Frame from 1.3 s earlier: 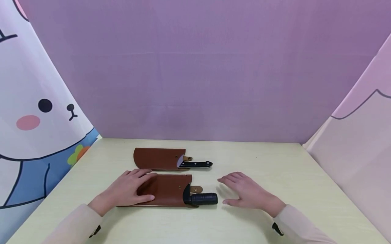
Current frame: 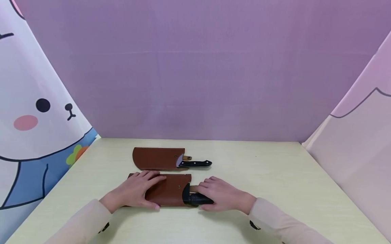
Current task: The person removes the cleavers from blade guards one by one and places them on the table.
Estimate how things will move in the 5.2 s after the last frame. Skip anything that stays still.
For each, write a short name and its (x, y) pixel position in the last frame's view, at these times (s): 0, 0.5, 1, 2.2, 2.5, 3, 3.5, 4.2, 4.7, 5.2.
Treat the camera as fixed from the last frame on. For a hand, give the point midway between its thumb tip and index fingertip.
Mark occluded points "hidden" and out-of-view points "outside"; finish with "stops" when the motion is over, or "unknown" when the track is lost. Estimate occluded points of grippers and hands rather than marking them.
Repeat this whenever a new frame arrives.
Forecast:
right hand: (194, 200) (193, 202) (193, 202) (194, 202) (195, 201) (196, 200) (197, 200) (198, 199) (200, 198) (204, 198)

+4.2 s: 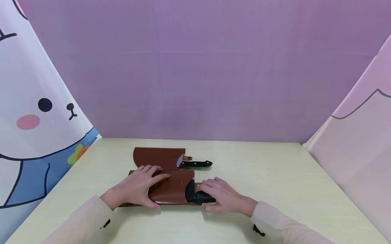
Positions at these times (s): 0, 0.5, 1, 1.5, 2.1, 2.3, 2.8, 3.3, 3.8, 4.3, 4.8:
black cleaver: (190, 193) (192, 192) (194, 192) (197, 192) (199, 192) (201, 192) (204, 192) (208, 193) (211, 193) (213, 193) (216, 194)
large rectangular brown leather blade guard: (158, 188) (158, 187) (157, 186) (155, 186) (154, 186) (153, 186) (153, 186) (152, 186) (151, 186) (148, 187) (146, 187)
left hand: (164, 192) (164, 190) (163, 190) (161, 190) (160, 190) (160, 190) (159, 190) (158, 190) (157, 190) (154, 190) (152, 190)
right hand: (199, 200) (201, 198) (204, 198) (208, 198) (211, 199) (212, 198) (216, 198) (220, 199) (224, 200) (226, 200) (228, 201)

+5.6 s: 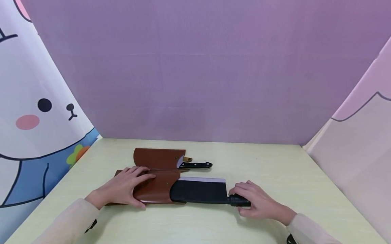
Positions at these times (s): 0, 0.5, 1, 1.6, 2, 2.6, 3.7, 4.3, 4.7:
black cleaver: (220, 195) (222, 196) (225, 195) (233, 194) (239, 194) (243, 197) stops
right hand: (232, 203) (235, 203) (238, 203) (247, 202) (253, 203) (257, 206) (259, 205) (259, 202) (258, 201)

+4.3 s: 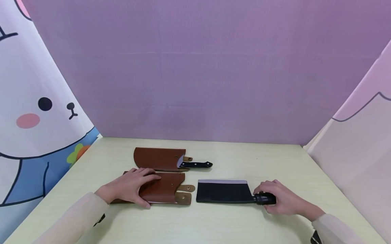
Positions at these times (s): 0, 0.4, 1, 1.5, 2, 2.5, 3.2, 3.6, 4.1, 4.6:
left hand: (154, 192) (154, 191) (155, 192) (154, 190) (155, 181) (157, 173) (160, 165) (160, 160) (161, 158) (164, 160)
right hand: (259, 202) (259, 202) (258, 202) (258, 198) (253, 187) (240, 180) (223, 171) (216, 166) (207, 164) (201, 165)

